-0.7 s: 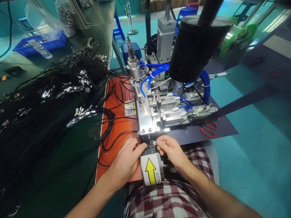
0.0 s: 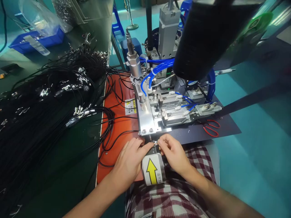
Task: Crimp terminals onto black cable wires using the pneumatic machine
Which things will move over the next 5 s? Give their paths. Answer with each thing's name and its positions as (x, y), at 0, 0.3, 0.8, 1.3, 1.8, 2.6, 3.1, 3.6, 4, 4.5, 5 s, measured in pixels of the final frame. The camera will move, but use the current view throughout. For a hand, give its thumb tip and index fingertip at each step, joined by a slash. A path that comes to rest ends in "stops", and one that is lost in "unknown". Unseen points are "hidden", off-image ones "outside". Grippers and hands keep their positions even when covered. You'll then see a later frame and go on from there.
black cable: (105, 165) (104, 167) (106, 165) (106, 158) (106, 157) (111, 155) (117, 143) stops
black cable: hidden hidden hidden hidden hidden hidden hidden (119, 180) (128, 167) (103, 176) (106, 173)
left hand: (143, 152)/(152, 145) (139, 156)/(152, 146) (132, 168)/(135, 150) (130, 163)/(135, 147) (128, 165)/(137, 148) (135, 154)/(138, 139) (124, 164)/(132, 152) (114, 168)/(126, 156) (111, 167)/(116, 172) (143, 178)/(153, 163) (154, 160)/(157, 148)
right hand: (158, 139)/(161, 146) (157, 139)/(160, 148) (156, 141)/(161, 148) (157, 141)/(160, 146) (159, 139)/(159, 146) (181, 150)/(179, 151) unknown

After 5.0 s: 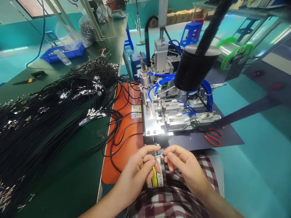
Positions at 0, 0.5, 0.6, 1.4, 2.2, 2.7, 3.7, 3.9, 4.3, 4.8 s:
left hand: (156, 158)/(160, 149) (160, 160)/(161, 155) (161, 160)/(161, 156) (160, 156)/(158, 162) (159, 157)/(159, 161) (159, 158)/(157, 162) (158, 155)/(157, 161) (158, 156)/(157, 162) (156, 154)/(155, 152) (151, 153)/(157, 149)
right hand: (167, 152)/(165, 157) (161, 156)/(162, 164) (161, 157)/(161, 164) (163, 159)/(162, 161) (160, 158)/(163, 165) (163, 158)/(163, 167) (160, 156)/(158, 158) (162, 158)/(160, 162) (162, 149)/(165, 156) (161, 144)/(163, 150)

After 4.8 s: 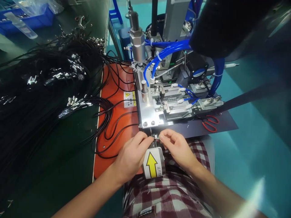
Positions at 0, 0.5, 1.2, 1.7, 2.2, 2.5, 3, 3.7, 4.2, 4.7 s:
left hand: (148, 145)/(155, 141) (158, 150)/(160, 152) (159, 152)/(157, 154) (159, 151)/(158, 155) (159, 146)/(154, 153) stops
right hand: (159, 135)/(161, 141) (164, 147)/(163, 152) (160, 150)/(160, 152) (158, 149)/(161, 153) (160, 145)/(160, 148) (160, 146)/(160, 150) (159, 149)/(162, 151) (165, 144)/(162, 147) (161, 145)/(159, 146) (161, 145)/(161, 153)

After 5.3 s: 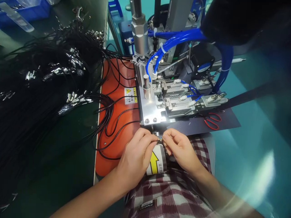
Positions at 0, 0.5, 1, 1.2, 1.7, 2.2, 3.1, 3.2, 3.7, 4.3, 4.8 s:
black cable: (106, 157) (106, 154) (108, 153) stops
left hand: (153, 143)/(159, 140) (152, 143)/(156, 137) (152, 141)/(157, 133) (151, 140)/(156, 133) (151, 141)/(156, 133) (151, 141)/(157, 134) stops
right hand: (162, 133)/(166, 143) (159, 130)/(164, 138) stops

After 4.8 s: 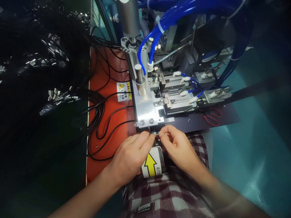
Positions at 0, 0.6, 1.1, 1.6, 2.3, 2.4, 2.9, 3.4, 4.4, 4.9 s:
right hand: (160, 132)/(161, 139) (159, 134)/(160, 137) (158, 135)/(158, 135) (158, 134)/(159, 138) (160, 133)/(161, 137) (160, 133)/(161, 137) (159, 132)/(160, 137) (157, 132)/(157, 135) (155, 137)/(158, 142) (161, 136)/(158, 137)

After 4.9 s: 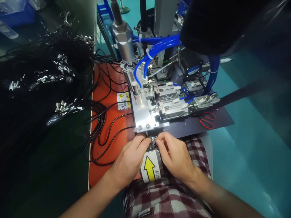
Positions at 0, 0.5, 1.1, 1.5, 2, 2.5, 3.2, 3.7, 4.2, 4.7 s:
black cable: (101, 164) (101, 165) (100, 167) (100, 166) (91, 174) (91, 169) (89, 160) (105, 151) stops
black cable: hidden hidden hidden hidden hidden hidden hidden (44, 180) (122, 162) (88, 184)
left hand: (145, 148)/(152, 141) (146, 148)/(152, 140) (141, 150)/(151, 142) (144, 151)/(151, 141) (128, 167)/(135, 147) (125, 167)/(126, 147) (126, 144)/(129, 131) (39, 189)/(61, 174) (104, 171)/(115, 167) (147, 173)/(156, 160)
right hand: (159, 140)/(156, 141) (158, 137)/(159, 143) (154, 133)/(157, 143) (154, 133)/(156, 142) (155, 135)/(156, 142) (169, 134)/(164, 140) unknown

